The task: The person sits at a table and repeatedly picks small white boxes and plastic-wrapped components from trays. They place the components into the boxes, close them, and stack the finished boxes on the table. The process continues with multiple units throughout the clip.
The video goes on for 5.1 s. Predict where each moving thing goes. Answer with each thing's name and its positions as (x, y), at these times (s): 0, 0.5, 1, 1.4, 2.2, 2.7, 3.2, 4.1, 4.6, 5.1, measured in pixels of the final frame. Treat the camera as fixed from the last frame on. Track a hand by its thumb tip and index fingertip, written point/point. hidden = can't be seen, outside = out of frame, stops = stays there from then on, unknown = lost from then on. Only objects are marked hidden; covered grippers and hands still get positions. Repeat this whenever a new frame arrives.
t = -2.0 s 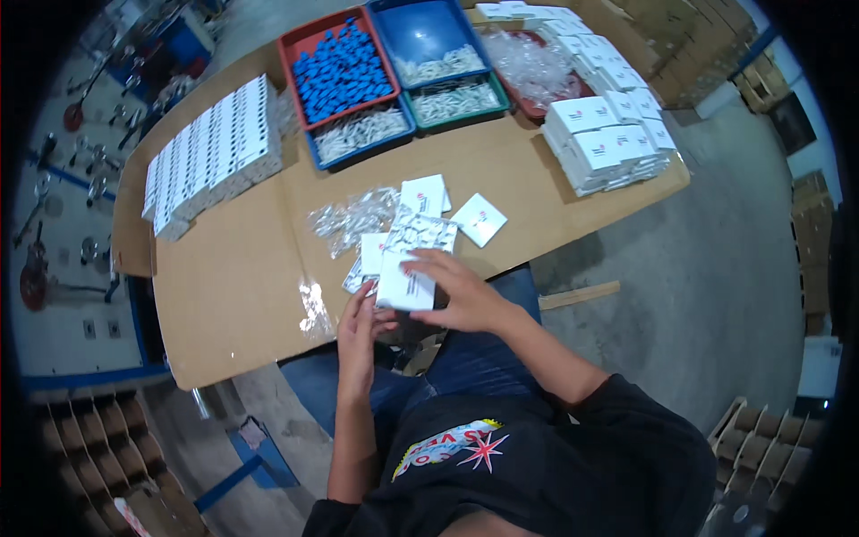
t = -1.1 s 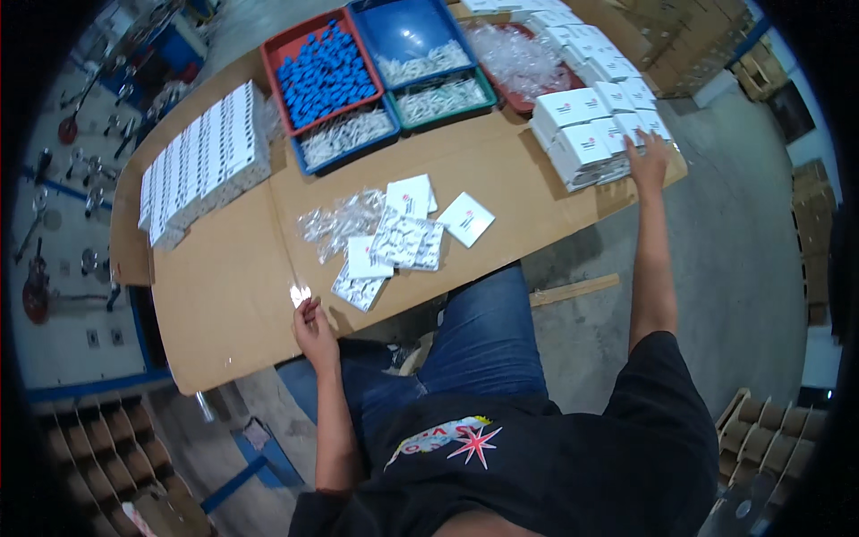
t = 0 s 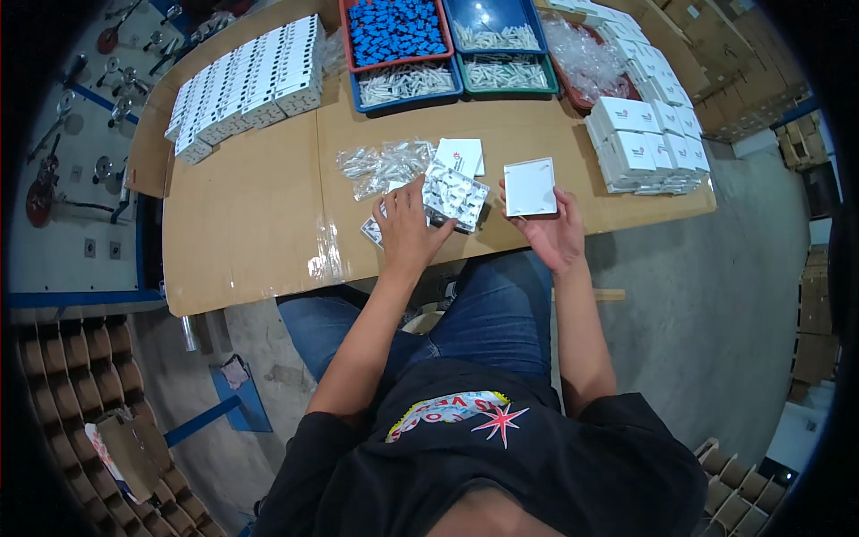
white square lid with logo: (530, 188) (490, 200) (431, 234) (420, 260) (395, 259) (394, 255) (390, 252) (420, 243) (548, 177) (651, 111)
white square base with metal terminals: (447, 191) (434, 217) (412, 226) (413, 252) (398, 251) (399, 247) (395, 242) (417, 243) (526, 181) (643, 115)
left hand: (452, 224)/(420, 178) (448, 245)/(403, 195) (385, 233)/(406, 216) (391, 244)/(418, 225) (362, 244)/(394, 211) (363, 248)/(394, 212) (404, 251)/(394, 214) (393, 242)/(408, 219) (446, 250)/(446, 223) (464, 291)/(472, 267)
right hand: (557, 187)/(525, 169) (513, 190)/(488, 185) (444, 237)/(440, 203) (433, 269)/(427, 216) (403, 290)/(407, 235) (407, 287)/(408, 231) (416, 281)/(413, 230) (425, 281)/(431, 239) (530, 207)/(549, 177) (638, 119)/(655, 112)

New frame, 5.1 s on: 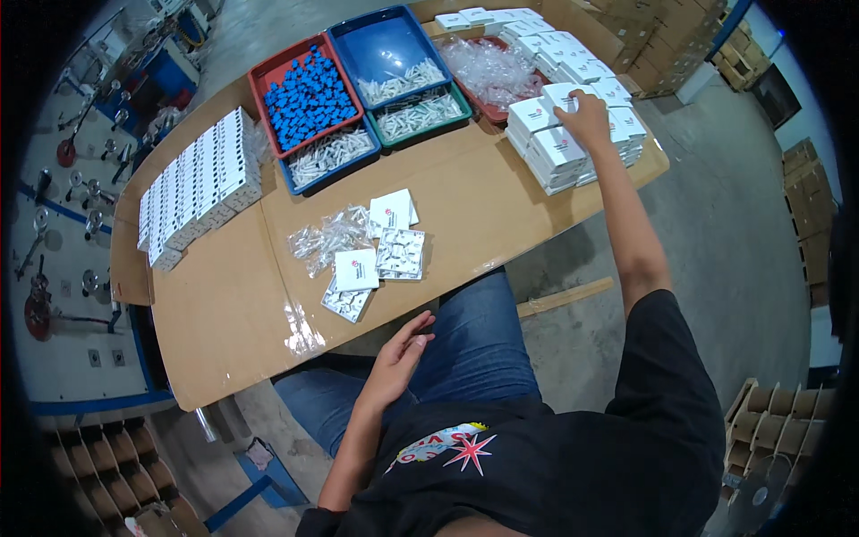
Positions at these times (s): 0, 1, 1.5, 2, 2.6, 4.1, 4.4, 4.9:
white square lid with logo: (356, 270) (354, 268) (346, 248) (347, 273) (322, 326) (346, 329) (345, 324) (515, 177)
white square base with metal terminals: (346, 299) (346, 299) (342, 297) (326, 312) (328, 323) (356, 322) (341, 320) (519, 181)
left hand: (424, 337)/(428, 312) (376, 324)/(339, 307) (352, 316)/(312, 292) (296, 322)/(313, 294) (291, 325)/(308, 287) (377, 338)/(351, 290) (344, 320)/(328, 289) (395, 308)/(379, 284)
right hand: (558, 110)/(573, 97) (367, 289)/(349, 261) (348, 259)/(342, 240) (371, 238)/(344, 254) (336, 338)/(332, 298) (364, 260)/(358, 296) (349, 297)/(355, 280) (511, 199)/(531, 173)

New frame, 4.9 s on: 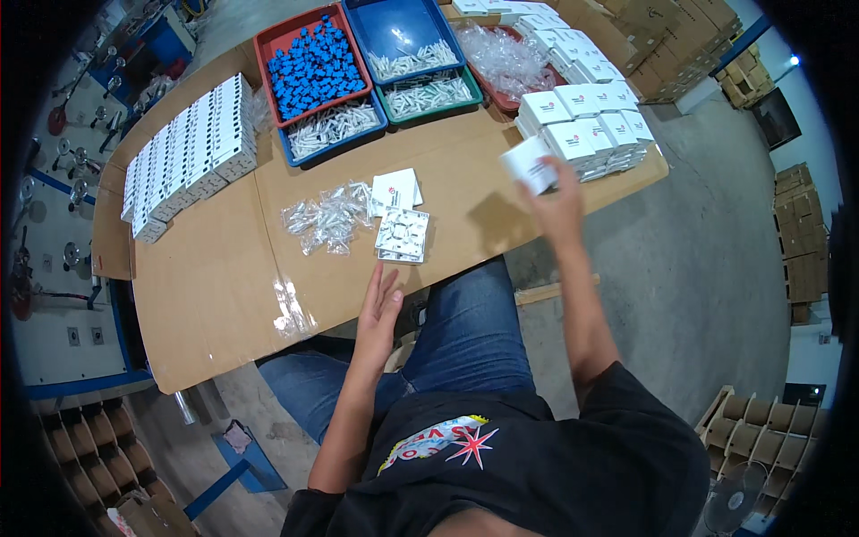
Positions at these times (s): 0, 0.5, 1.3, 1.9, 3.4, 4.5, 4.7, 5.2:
white square lid with logo: (532, 165) (598, 134) stops
white square base with metal terminals: (529, 170) (600, 146) hidden hidden hidden hidden hidden hidden
white square base with metal terminals: (403, 232) (403, 232) (383, 242) (345, 309) (352, 312) (309, 322) stops
white square lid with logo: (393, 192) (393, 192) (393, 192) (388, 196) (401, 239) (342, 306) stops
left hand: (395, 291)/(377, 265) (403, 301)/(403, 281) (378, 298)/(381, 285) (316, 300)/(341, 274) (321, 282)/(366, 262) (292, 304)/(318, 260) (294, 302)/(320, 259) (348, 310)/(322, 261)
right hand: (520, 187)/(542, 163) (592, 140)/(606, 133) (394, 261)/(394, 218) (409, 213)/(389, 194) (415, 249)/(386, 222) (358, 338)/(340, 277) (358, 336)/(338, 278) (365, 337)/(340, 277)

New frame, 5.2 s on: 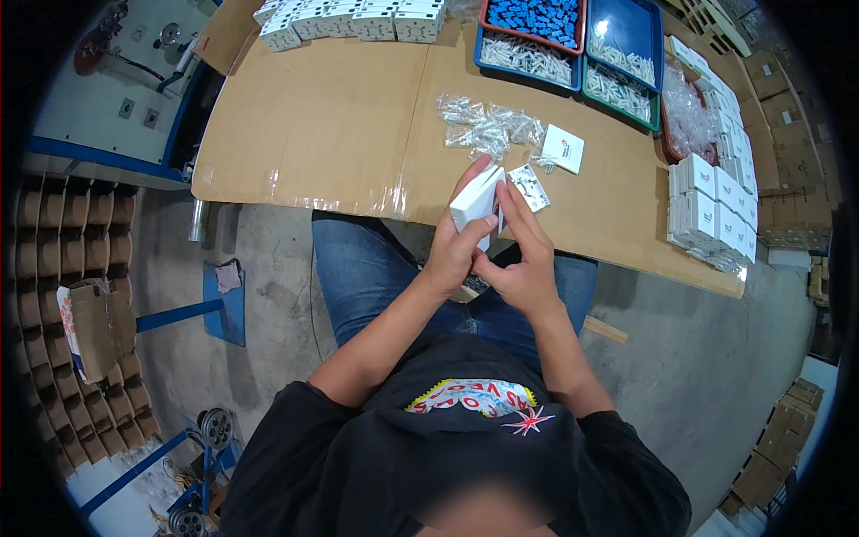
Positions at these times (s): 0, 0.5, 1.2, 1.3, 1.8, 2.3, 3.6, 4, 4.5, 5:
white square base with metal terminals: (472, 201) (513, 225) (509, 216) (550, 204) (697, 170) (699, 175) hidden hidden hidden hidden
white square lid with logo: (482, 208) (523, 230) (520, 219) (561, 203) (704, 167) (706, 171) stops
white square base with metal terminals: (529, 188) (529, 188) (529, 188) (529, 188) (529, 188) (529, 188) (529, 188) (526, 192) (527, 200) (499, 212)
white square lid with logo: (562, 149) (562, 149) (562, 149) (562, 149) (562, 149) (562, 149) (562, 149) (562, 150) (604, 186) (549, 199)
left hand: (490, 217)/(484, 159) (529, 255)/(537, 190) (495, 212)/(505, 207) (504, 214)/(507, 200) (507, 234)/(507, 212) (502, 237)/(505, 218) (499, 245)/(491, 219) (506, 226)/(493, 170) (497, 200)/(492, 171) (470, 183)/(501, 176)
right hand: (478, 253)/(500, 184) (567, 180)/(526, 197) (510, 249)/(533, 213) (548, 226)/(573, 199) (692, 169)/(709, 170) (692, 166)/(705, 166) (652, 158)/(652, 159) (561, 177)/(564, 143) (631, 189)/(590, 168) (563, 198)/(545, 184)

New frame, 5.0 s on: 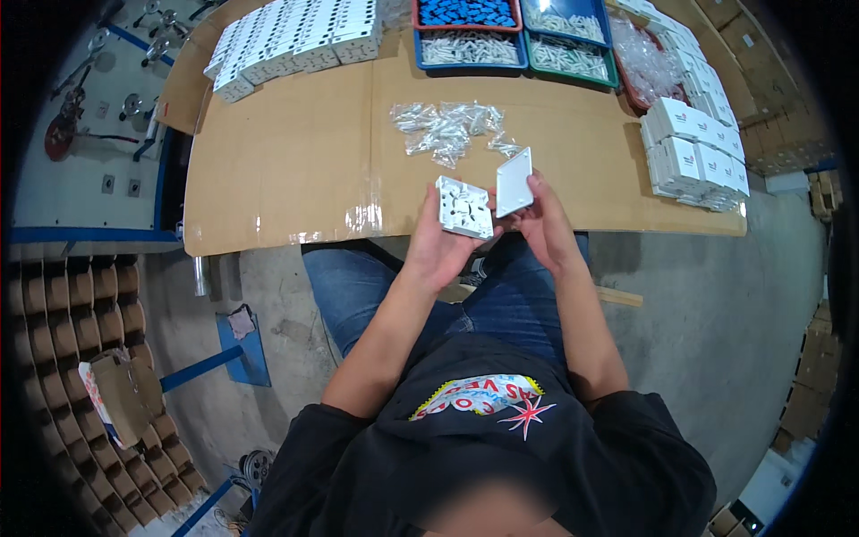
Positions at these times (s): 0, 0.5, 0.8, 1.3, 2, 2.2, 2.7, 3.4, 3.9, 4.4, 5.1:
white square base with metal terminals: (464, 208) (438, 212) (437, 210) (442, 207) (485, 218) (492, 211) (548, 193) (686, 162) hidden hidden hidden
white square lid with logo: (514, 183) (458, 212) (453, 210) (456, 207) (490, 221) (488, 217) (530, 201) (687, 157) stops
small clear bag of screws and wall plugs: (503, 145) (503, 145) (503, 145) (503, 145) (503, 145) (503, 145) (503, 145) (503, 145) (503, 145) (500, 148) (575, 133)
left hand: (435, 186)/(465, 172) (418, 193)/(447, 177) (415, 194)/(442, 178) (425, 194)/(447, 169) (500, 232)/(498, 183) (491, 229)/(487, 194) (501, 189)/(511, 173) (525, 224)/(519, 202) (484, 211)/(483, 193) (393, 166)/(393, 154) (387, 169)/(382, 156)
right hand: (529, 179)/(510, 168) (453, 240)/(472, 192) (446, 242)/(466, 193) (451, 242)/(466, 189) (520, 162)/(491, 192) (507, 168)/(485, 191) (519, 235)/(536, 196) (674, 161)/(692, 159) (666, 156)/(678, 151) (502, 141)/(505, 132) (590, 128)/(579, 123)

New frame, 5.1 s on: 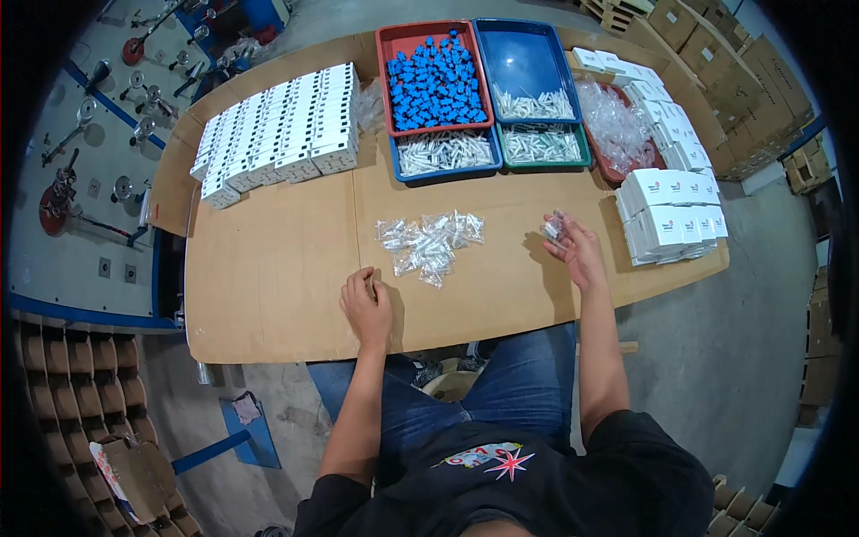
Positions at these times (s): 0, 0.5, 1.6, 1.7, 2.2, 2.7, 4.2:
small clear bag of screws and wall plugs: (553, 228) (550, 119) hidden hidden hidden hidden hidden
small clear bag of screws and wall plugs: (471, 228) (471, 228) (471, 228) (471, 228) (504, 233) (547, 217) (542, 88)
small clear bag of screws and wall plugs: hidden hidden (457, 229) (457, 229) (493, 231) (506, 222) (506, 222)
right hand: (567, 219)/(556, 213) (539, 106)/(543, 114) (561, 117)/(562, 110) (511, 179)/(508, 171) (512, 244)/(505, 231) (554, 201)/(541, 202) (536, 79)/(542, 78)

